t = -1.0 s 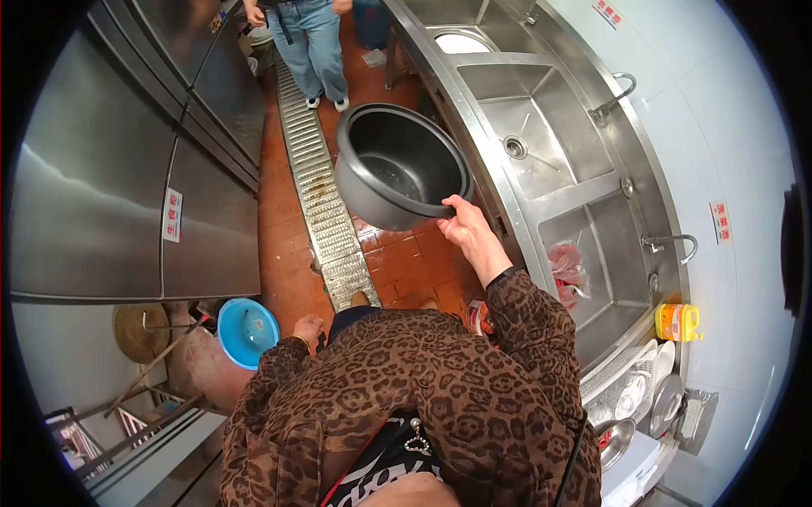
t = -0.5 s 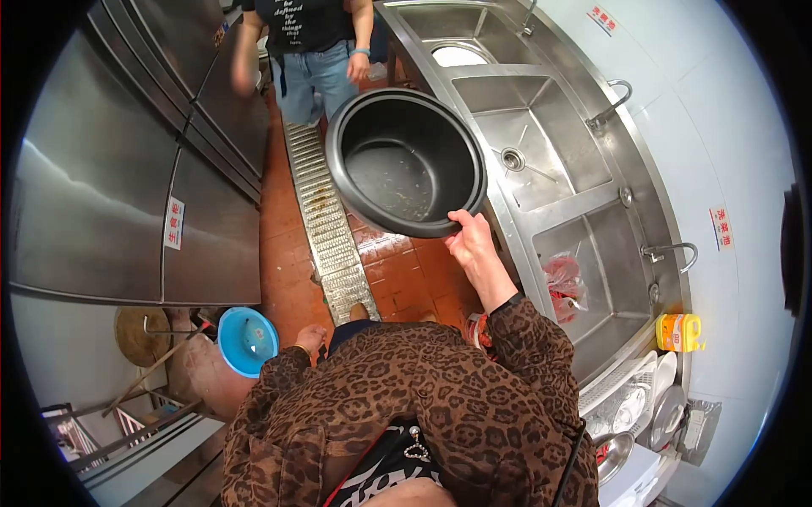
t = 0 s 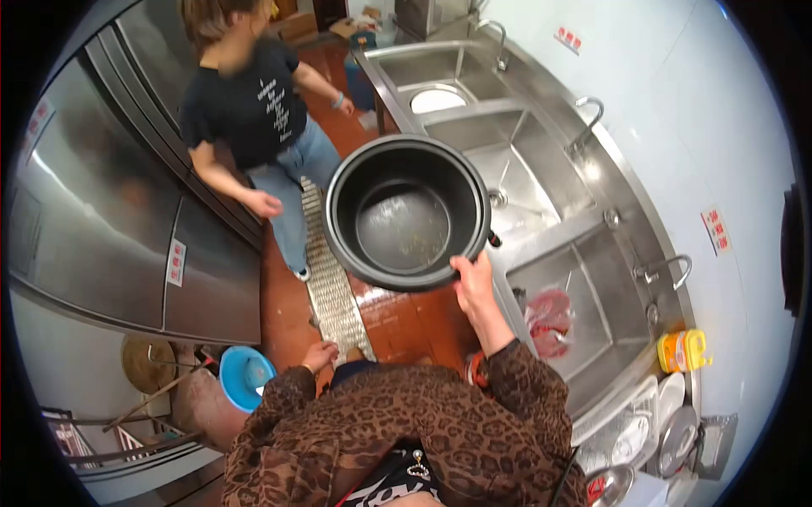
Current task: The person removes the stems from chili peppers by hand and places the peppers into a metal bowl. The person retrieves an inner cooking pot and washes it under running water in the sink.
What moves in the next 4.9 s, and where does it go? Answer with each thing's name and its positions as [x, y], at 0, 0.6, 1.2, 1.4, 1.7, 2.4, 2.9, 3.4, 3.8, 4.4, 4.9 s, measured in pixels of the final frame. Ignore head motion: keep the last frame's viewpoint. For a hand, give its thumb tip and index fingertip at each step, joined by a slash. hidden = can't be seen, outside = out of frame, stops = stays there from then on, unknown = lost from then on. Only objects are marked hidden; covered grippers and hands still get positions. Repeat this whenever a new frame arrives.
black inner cooking pot: [407, 213] [439, 228] [449, 199] [429, 177] [430, 154] [465, 147] [508, 153] [515, 159] [512, 143] [514, 159] [512, 152]
left hand: [334, 345]/[338, 347] [362, 267]/[370, 262] [395, 215]/[395, 211] [378, 195]/[378, 189] [380, 165]/[377, 161] [415, 137]/[412, 136] [471, 139]/[470, 136] [486, 141]/[487, 139] [484, 132]/[486, 129] [483, 143]/[485, 140] [488, 136]/[491, 134]
right hand: [456, 262]/[460, 244] [494, 274]/[498, 260] [511, 244]/[513, 233] [487, 219]/[489, 210] [481, 191]/[482, 187] [591, 285]/[591, 285] [572, 263]/[568, 262] [579, 163]/[580, 157] [568, 156]/[571, 154] [539, 207]/[538, 209] [483, 246]/[492, 244]

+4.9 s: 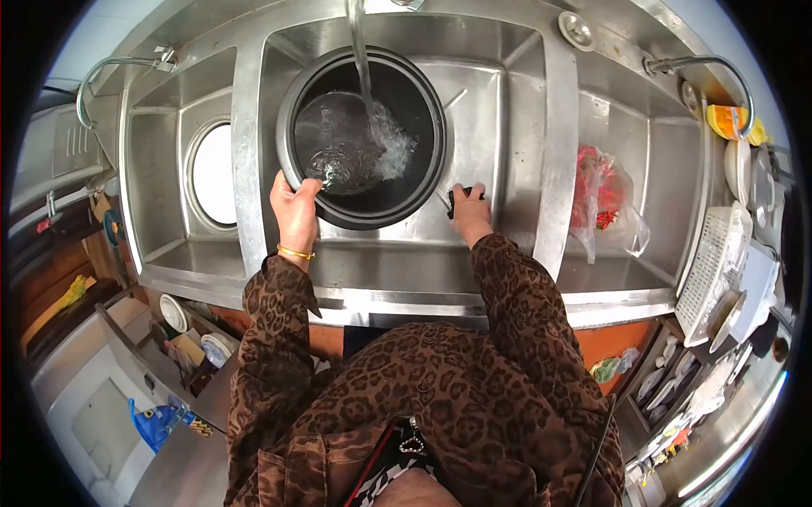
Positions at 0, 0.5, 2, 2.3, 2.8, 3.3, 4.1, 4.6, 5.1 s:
black inner cooking pot: [362, 138] [378, 150] [375, 143] [371, 142] [373, 147] [373, 153] [379, 162] stops
black scrubbing cloth: [463, 199] [409, 153] [392, 175] [378, 142] [385, 159] [337, 181] [377, 191] [401, 198] [332, 191]
left hand: [313, 183]/[309, 174] [322, 184]/[315, 162] [313, 163]/[310, 134] [312, 163]/[311, 136] [310, 161]/[310, 137] [310, 165]/[310, 140] [316, 185]/[314, 164] [314, 176]/[313, 155] [311, 172]/[310, 148]
right hand: [463, 210]/[465, 192] [411, 158]/[418, 138] [388, 179]/[387, 172] [376, 148]/[375, 131] [384, 163]/[380, 152] [342, 184]/[336, 179] [382, 151]/[380, 147] [403, 198]/[395, 189] [343, 189]/[344, 184]

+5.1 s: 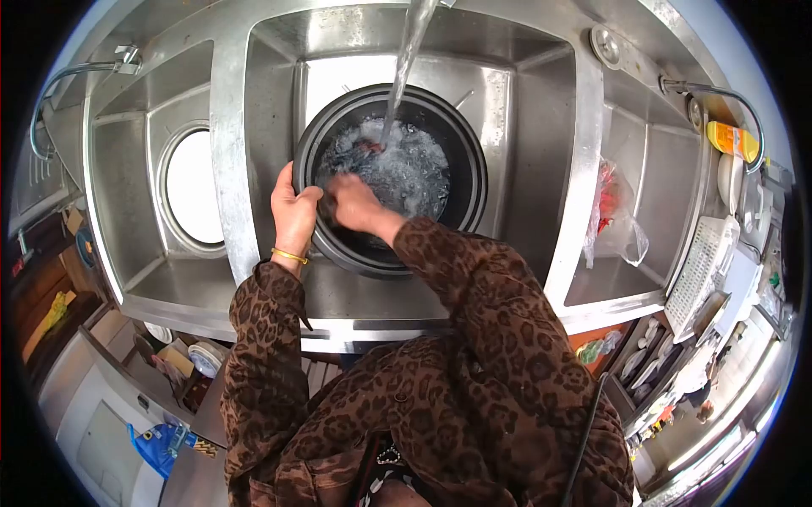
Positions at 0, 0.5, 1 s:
black scrubbing cloth: [330, 205] [362, 193] hidden
right hand: [343, 203]/[342, 197] [416, 168]/[406, 163] [389, 126]/[376, 106]

